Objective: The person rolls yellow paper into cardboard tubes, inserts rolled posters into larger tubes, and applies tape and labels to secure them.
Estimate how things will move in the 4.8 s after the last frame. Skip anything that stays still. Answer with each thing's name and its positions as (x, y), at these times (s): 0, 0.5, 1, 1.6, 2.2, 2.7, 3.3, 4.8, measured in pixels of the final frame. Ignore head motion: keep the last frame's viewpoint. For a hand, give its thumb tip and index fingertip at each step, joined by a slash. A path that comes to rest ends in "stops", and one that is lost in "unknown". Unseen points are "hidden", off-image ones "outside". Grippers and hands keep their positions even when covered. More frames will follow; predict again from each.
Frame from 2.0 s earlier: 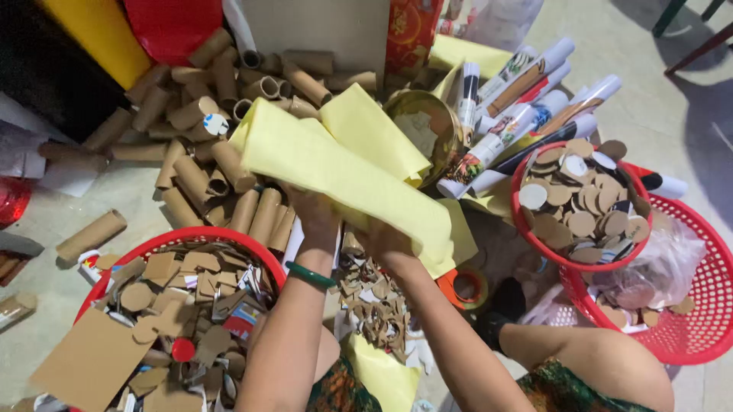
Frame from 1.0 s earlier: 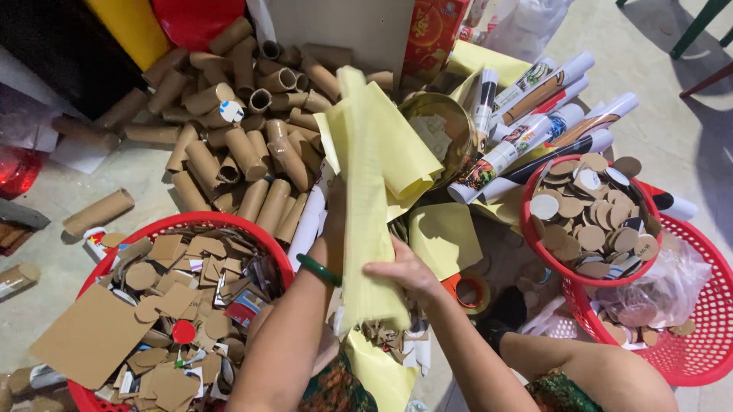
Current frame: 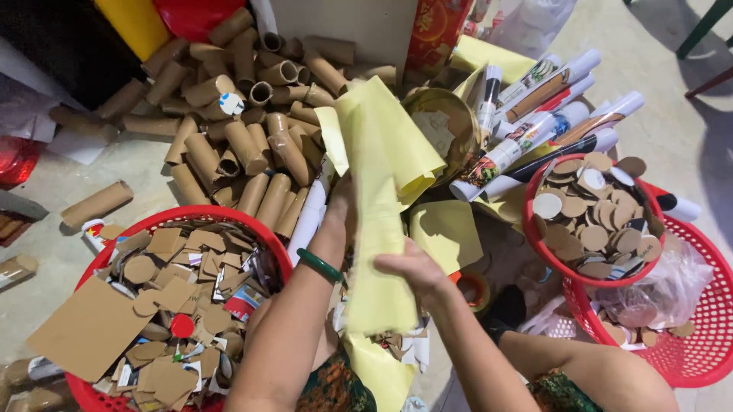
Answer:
yellow paper sheet: (378, 217) (385, 196) (381, 194) (364, 179) (372, 179) (378, 176) (375, 170) (326, 160)
left hand: (376, 168)/(384, 166) (382, 162)/(387, 154) (384, 163)/(388, 164) (378, 155)/(374, 155) (394, 169)/(393, 165) (396, 171)/(394, 171) (386, 164)/(383, 155) (328, 145)/(336, 157)
right hand: (380, 260)/(372, 235) (392, 270)/(376, 250) (387, 247)/(385, 220) (370, 252)/(382, 223) (376, 254)/(371, 232) (376, 236)/(375, 213) (375, 225)/(374, 202) (407, 213)/(402, 190)

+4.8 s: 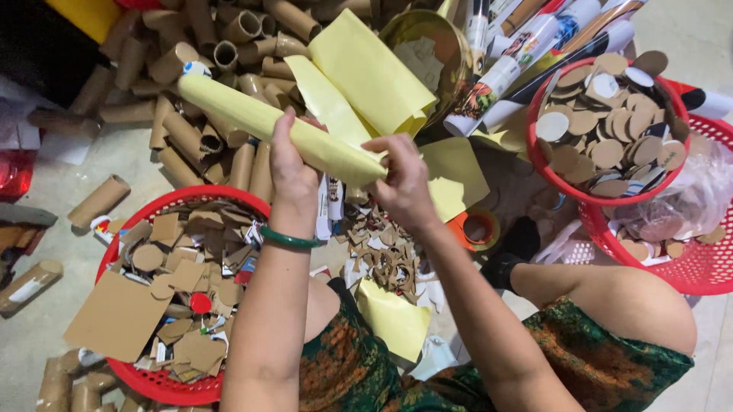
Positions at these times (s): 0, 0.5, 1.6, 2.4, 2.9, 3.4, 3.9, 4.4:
yellow paper sheet: (284, 129) (285, 144) (295, 134) (287, 142) (334, 144) (388, 156) (430, 204) (397, 230)
cardboard tube with white label: hidden hidden (412, 241) (377, 243) (385, 257) (394, 251) (405, 255) (392, 267)
left hand: (287, 110)/(300, 122) (292, 123)/(304, 129) (331, 148)/(325, 152) (314, 140)/(317, 142) (369, 160)/(365, 153) (417, 207)/(391, 188) (428, 239)/(410, 215) (411, 259)/(394, 237)
right hand: (383, 173)/(373, 149) (375, 169)/(376, 165) (407, 256)/(428, 241) (389, 274)/(376, 239) (401, 288)/(385, 263) (387, 263)/(388, 230) (397, 264)/(397, 243) (401, 270)/(399, 198)

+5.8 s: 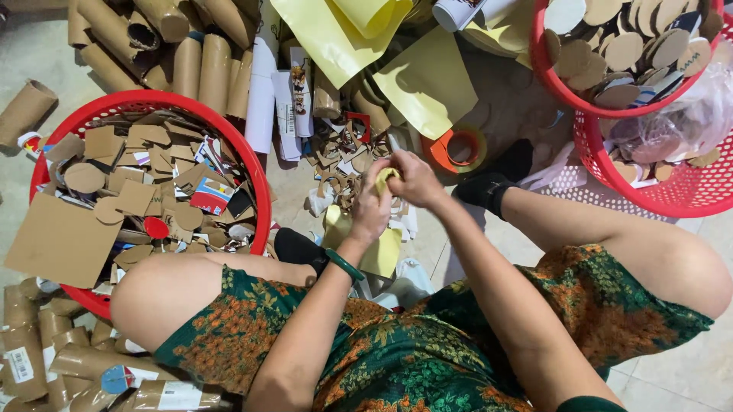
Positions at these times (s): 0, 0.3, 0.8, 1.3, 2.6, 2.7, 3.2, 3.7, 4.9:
yellow paper sheet: (386, 179) (395, 182) (397, 189) (396, 184) (366, 175) (368, 174) (368, 166) (368, 165) (444, 151)
cardboard tube with white label: (386, 195) (395, 201) (401, 199) (396, 194) (368, 181) (370, 181) (370, 176) (369, 175) (441, 157)
orange tape dispenser: (454, 149) (454, 149) (454, 149) (454, 149) (434, 158) (428, 159) (426, 181) (438, 189) (544, 176)
left hand: (384, 183)/(384, 160) (378, 185)/(388, 156) (398, 194)/(403, 168) (388, 187)/(393, 166) (358, 174)/(364, 159) (359, 174)/(364, 157) (359, 167)/(364, 151) (364, 162)/(369, 149) (440, 141)/(441, 133)
right hand: (390, 178)/(392, 164) (395, 172)/(395, 169) (407, 188)/(412, 174) (398, 192)/(403, 175) (420, 175)/(435, 145) (417, 176)/(435, 141) (438, 189)/(436, 168) (446, 195)/(445, 173) (550, 198)/(557, 169)

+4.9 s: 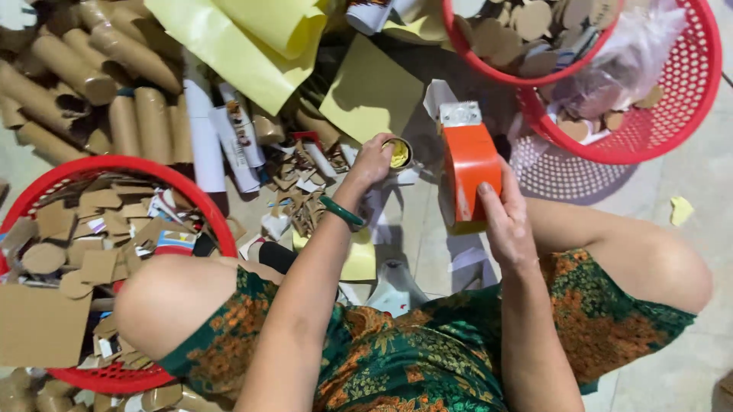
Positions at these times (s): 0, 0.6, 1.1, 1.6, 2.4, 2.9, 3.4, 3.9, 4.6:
cardboard tube with white label: (394, 160) (392, 170) (389, 175) (385, 162) stops
orange tape dispenser: (470, 166) (469, 173) (448, 157) (443, 159) (461, 165) (459, 169) (460, 170) (459, 167) (505, 186)
left hand: (390, 144)/(391, 136) (408, 139)/(397, 132) (387, 161)/(398, 152) (450, 76)/(460, 52) (380, 134)/(378, 132) (385, 137)/(381, 133) (386, 137)/(384, 129) (386, 137)/(382, 129) (397, 71)/(404, 62)
right hand: (484, 186)/(487, 154) (477, 192)/(480, 167) (451, 179)/(461, 155) (446, 182)/(456, 160) (469, 184)/(474, 158) (469, 186)/(473, 161) (471, 187)/(475, 163) (470, 187)/(474, 161) (558, 205)/(537, 172)

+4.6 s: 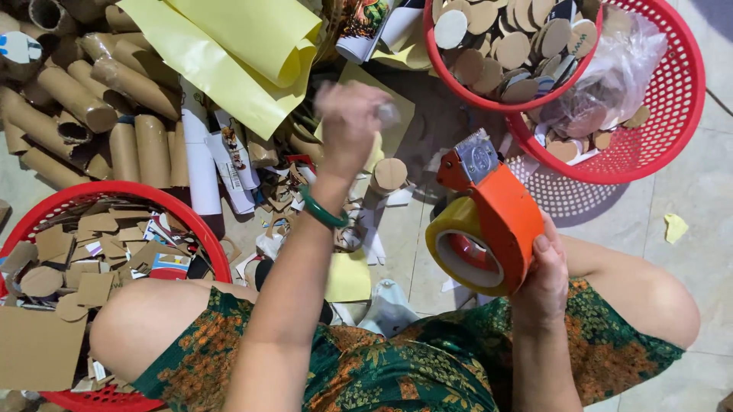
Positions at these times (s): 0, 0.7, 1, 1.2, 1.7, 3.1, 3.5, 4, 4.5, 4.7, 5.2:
cardboard tube with white label: (376, 197) (376, 197) (376, 197) (376, 197) (374, 178) (369, 205) stops
orange tape dispenser: (490, 217) (464, 221) (449, 231) (417, 209) (413, 210) (438, 211) (448, 213) (499, 210) (535, 208) (537, 233) (501, 250)
round cardboard disc: (391, 173) (391, 173) (391, 173) (391, 173) (379, 165) (377, 200) stops
left hand: (382, 110)/(388, 101) (381, 122)/(380, 125) (353, 127)/(349, 132) (365, 145)/(364, 149) (400, 175)/(372, 152) (362, 161)/(362, 149) (378, 149)/(389, 157) (402, 149)/(402, 162) (391, 148)/(394, 148) (387, 156)/(390, 156) (367, 160)/(369, 161)
right hand: (541, 237)/(521, 203) (490, 243)/(489, 211) (459, 241)/(465, 215) (424, 218)/(433, 197) (414, 229)/(427, 201) (465, 227)/(461, 196) (478, 235)/(473, 203) unknown

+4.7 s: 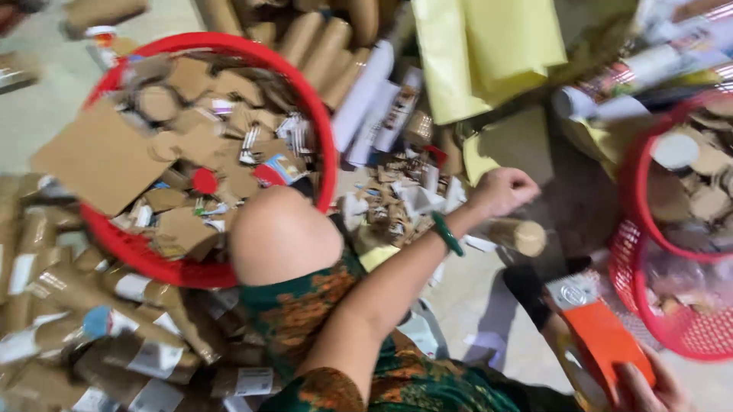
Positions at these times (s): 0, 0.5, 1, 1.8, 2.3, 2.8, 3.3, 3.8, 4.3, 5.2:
cardboard tube with white label: (512, 235) (512, 235) (512, 235) (512, 235) (512, 235) (524, 232) (513, 212) (518, 224) (514, 223) (507, 284)
orange tape dispenser: (598, 335) (586, 333) (589, 331) (591, 327) (565, 296) (557, 286) (562, 300) (556, 278) (550, 273) (530, 285)
round cardboard disc: (529, 238) (529, 238) (529, 238) (529, 238) (529, 238) (539, 233) (526, 209) (530, 222) (530, 218) (568, 236)
left hand: (536, 189)/(534, 190) (523, 182)/(521, 183) (529, 186)/(525, 189) (522, 188)/(516, 191) (504, 202)/(499, 204) (544, 256)/(555, 211) (525, 221)/(530, 204) (525, 233)/(542, 213) (532, 233)/(529, 202) (530, 270)/(534, 257)
right hand: (626, 367)/(629, 346) (600, 363)/(603, 338) (609, 364)/(611, 337) (597, 358)/(601, 331) (561, 322)/(572, 299) (547, 307)/(551, 288) (555, 331)/(560, 305) (535, 290)/(545, 271) (504, 277)/(524, 260) (574, 245)/(563, 196)

